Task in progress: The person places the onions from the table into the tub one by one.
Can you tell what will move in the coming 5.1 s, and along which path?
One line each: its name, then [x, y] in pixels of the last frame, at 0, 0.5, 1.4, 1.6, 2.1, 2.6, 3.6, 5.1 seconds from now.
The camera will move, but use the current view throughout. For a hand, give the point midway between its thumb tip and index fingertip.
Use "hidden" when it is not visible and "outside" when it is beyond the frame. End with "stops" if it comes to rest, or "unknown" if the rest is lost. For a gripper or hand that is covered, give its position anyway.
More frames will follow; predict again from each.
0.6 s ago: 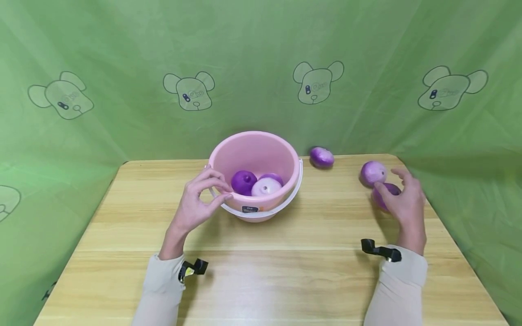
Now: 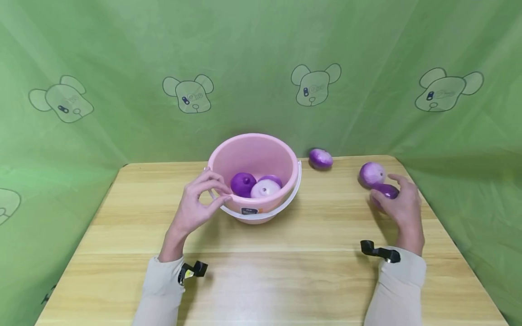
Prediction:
dark purple onion: [385, 195] [384, 194] [384, 195] [386, 193] [390, 183] [395, 176] [392, 169] [351, 160]
right hand: [392, 183] [392, 187] [392, 190] [394, 188] [397, 176] [401, 169] [399, 162] [355, 157]

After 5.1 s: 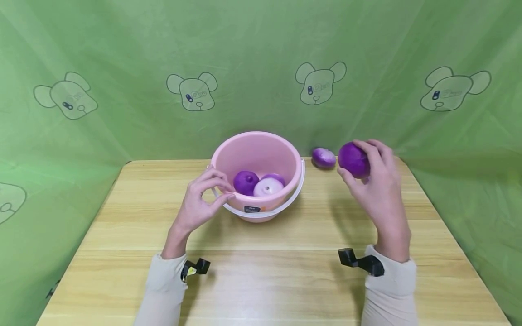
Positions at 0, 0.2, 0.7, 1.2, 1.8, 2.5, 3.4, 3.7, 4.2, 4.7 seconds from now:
dark purple onion: [356, 159] [349, 159] [340, 159] [328, 159] [311, 159] [281, 160] [240, 181] stops
right hand: [360, 156] [353, 156] [342, 158] [332, 159] [316, 159] [287, 160] [276, 164] [278, 166] [289, 167] [311, 164]

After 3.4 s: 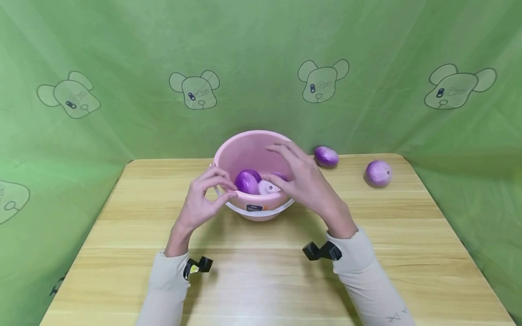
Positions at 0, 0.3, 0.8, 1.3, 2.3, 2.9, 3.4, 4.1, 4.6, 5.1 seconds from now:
right hand: [278, 163] [280, 165] [291, 166] [314, 162] [345, 150] [359, 146] [374, 146] [387, 147] [394, 149] [396, 153]

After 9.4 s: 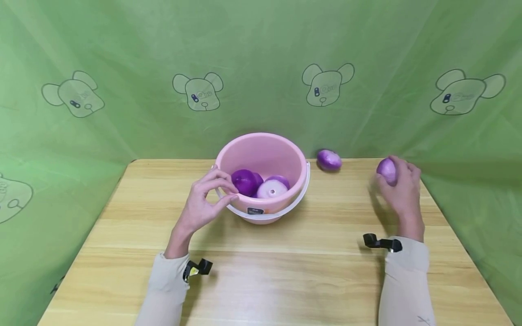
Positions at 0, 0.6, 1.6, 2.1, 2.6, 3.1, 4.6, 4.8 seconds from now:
light purple onion: [390, 171] [399, 166] [410, 158] [411, 157] [414, 154] [409, 151] [381, 150] [375, 150]
right hand: [396, 165] [404, 159] [414, 152] [416, 151] [416, 150] [411, 149] [380, 151] [373, 151]

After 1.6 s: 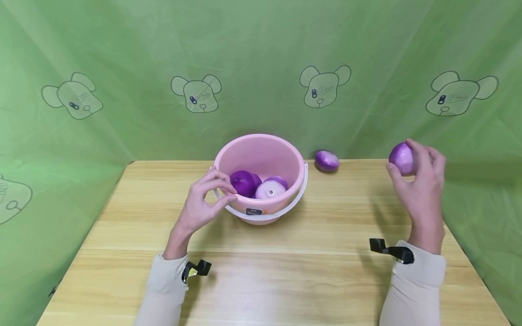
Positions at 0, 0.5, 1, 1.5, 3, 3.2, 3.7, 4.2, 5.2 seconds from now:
light purple onion: [405, 158] [407, 157] [410, 154] [405, 151] [377, 150] [371, 150] [353, 153] [338, 155] [315, 158]
right hand: [410, 153] [412, 151] [411, 150] [406, 149] [376, 151] [369, 152] [353, 155] [338, 158] [319, 162]

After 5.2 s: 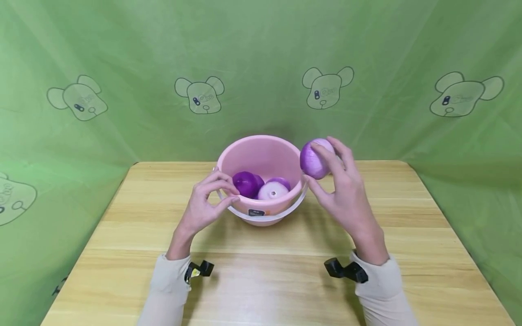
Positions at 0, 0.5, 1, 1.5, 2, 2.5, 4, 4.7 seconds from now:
light purple onion: [317, 158] [310, 159] [290, 160] [278, 160] [263, 168] stops
right hand: [322, 163] [317, 163] [295, 164] [285, 164] [284, 164] [294, 161] [336, 147] [340, 151]

